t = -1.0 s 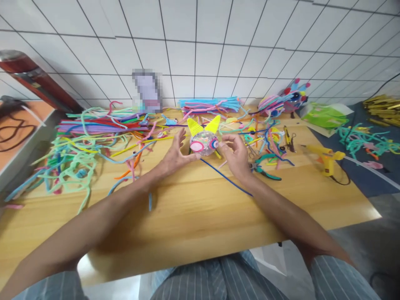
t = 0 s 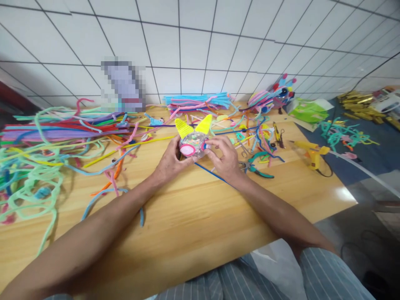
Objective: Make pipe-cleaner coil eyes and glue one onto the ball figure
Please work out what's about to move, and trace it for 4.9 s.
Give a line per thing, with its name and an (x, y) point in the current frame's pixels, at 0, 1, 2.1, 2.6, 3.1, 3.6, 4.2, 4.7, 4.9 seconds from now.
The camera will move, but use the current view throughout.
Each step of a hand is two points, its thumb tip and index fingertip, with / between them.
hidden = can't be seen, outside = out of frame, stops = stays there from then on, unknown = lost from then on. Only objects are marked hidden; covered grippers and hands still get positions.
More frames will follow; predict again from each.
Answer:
dark blue pipe cleaner: (217, 177) (217, 177) (218, 177) (234, 190) (229, 190) (234, 193) (235, 187) (233, 173) (235, 174)
left hand: (199, 158)/(189, 136) (183, 147)/(179, 131) (176, 192)/(178, 190) (198, 199)/(197, 201) (205, 206)/(201, 206) (205, 207)/(198, 210) (202, 202)/(199, 206) (199, 196)/(199, 201) (199, 195)/(200, 197)
right hand: (206, 149)/(204, 145) (293, 133)/(285, 137) (221, 181)/(223, 181) (233, 195)/(233, 199) (217, 200)/(216, 203) (216, 202)/(213, 202) (215, 197)/(213, 199) (208, 192)/(208, 195) (208, 192)/(207, 195)

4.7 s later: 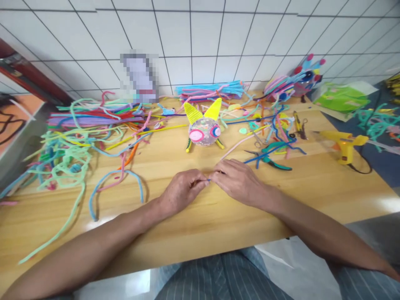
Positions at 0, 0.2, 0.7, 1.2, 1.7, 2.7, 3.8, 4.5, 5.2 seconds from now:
dark blue pipe cleaner: (244, 163) (244, 164) (250, 160) (253, 176) (243, 184) (242, 190) (244, 199) (243, 199) (238, 196)
left hand: (206, 182)/(206, 187) (206, 180)/(207, 183) (205, 186)/(204, 189) (211, 180)/(202, 183) (208, 177)/(204, 178) (207, 173)/(204, 176) (209, 184)/(203, 186) (209, 183)/(205, 185) (210, 179)/(205, 182)

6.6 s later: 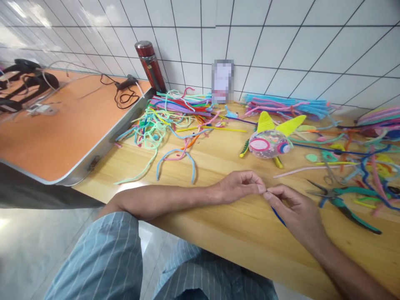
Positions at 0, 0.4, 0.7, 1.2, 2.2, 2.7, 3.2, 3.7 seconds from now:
dark blue pipe cleaner: (294, 235) (291, 234) (285, 235) (322, 234) (317, 233) (319, 224) (294, 242) (294, 242)
dark maroon tassel: outside outside outside outside outside (263, 207) (263, 193) (266, 183)
left hand: (269, 191)/(261, 191) (265, 193)/(260, 194) (269, 195)/(259, 191) (260, 186)/(250, 188) (256, 188)/(248, 191) (260, 196)/(260, 200) (260, 197)/(255, 196) (256, 182)/(250, 181)
right hand: (266, 193)/(264, 199) (262, 196)/(262, 203) (263, 196)/(267, 208) (363, 177)/(351, 181) outside (273, 203)/(265, 199) (272, 196)/(262, 191) (273, 192)/(269, 188)

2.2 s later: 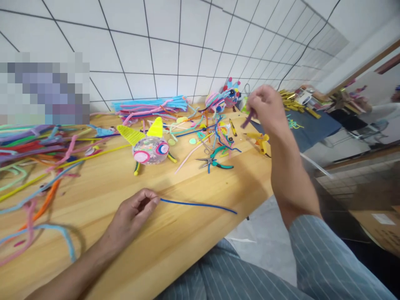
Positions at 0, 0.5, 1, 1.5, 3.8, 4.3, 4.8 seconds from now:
dark blue pipe cleaner: (199, 204) (195, 201) (187, 228) stops
dark maroon tassel: (248, 119) (171, 207) (166, 197) (160, 191) (161, 202) (158, 201) (154, 200)
left hand: (157, 199)/(155, 204) (160, 206)/(163, 207) (166, 203)/(165, 203) (154, 193)/(152, 194) (153, 198)/(148, 195) (156, 194)/(151, 193) (126, 215)/(137, 209)
right hand: (247, 98)/(240, 105) (171, 204)/(164, 206) (169, 197)/(159, 201) (165, 195)/(164, 193) unknown

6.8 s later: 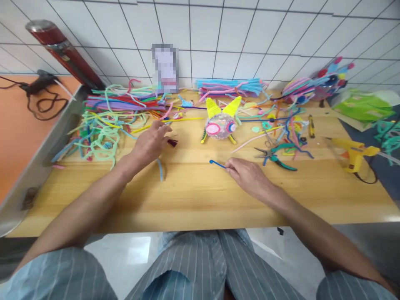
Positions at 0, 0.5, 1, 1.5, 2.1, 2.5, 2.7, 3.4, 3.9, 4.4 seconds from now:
dark blue pipe cleaner: (244, 179) (248, 170) (246, 163) (245, 162) (236, 167) (247, 168) (247, 169) (242, 186) (212, 196) (236, 189)
left hand: (170, 138)/(174, 135) (213, 164)/(209, 167) (214, 168)/(210, 169) (212, 164)/(208, 167) (210, 156)/(206, 160) (211, 161)/(210, 162) (212, 162)/(208, 164) (212, 163)/(208, 164) (203, 152)/(202, 156) (209, 160)/(205, 161)
right hand: (229, 168)/(227, 171) (225, 166)/(222, 166) (221, 164)/(218, 168) (219, 162)/(217, 166) (211, 159)/(211, 162) (219, 160)/(218, 163) (217, 162)/(216, 164) (217, 164)/(216, 166) (204, 158)/(206, 162) (213, 162)/(213, 165)

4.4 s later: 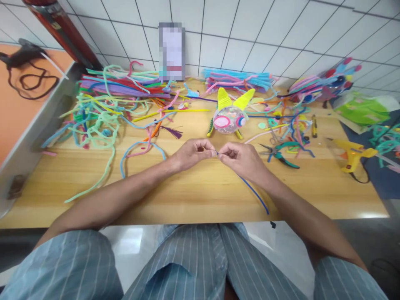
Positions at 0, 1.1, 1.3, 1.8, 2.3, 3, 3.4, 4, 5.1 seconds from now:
dark blue pipe cleaner: (248, 184) (232, 187) (215, 186) (240, 184) (222, 186) (239, 181) (221, 186) (248, 176) (242, 188)
left hand: (219, 154)/(213, 155) (218, 147)/(210, 151) (214, 144)/(207, 149) (220, 154)/(212, 155) (215, 145)/(208, 149) (220, 150)/(212, 152) (216, 145)/(209, 151) (221, 154)/(215, 156) (224, 156)/(215, 158)
right hand: (221, 156)/(221, 159) (216, 152)/(216, 156) (209, 149)/(212, 155) (218, 156)/(219, 159) (211, 150)/(211, 155) (218, 154)/(218, 157) (212, 151)/(214, 156) (219, 155)/(222, 158) (219, 159)/(220, 162)

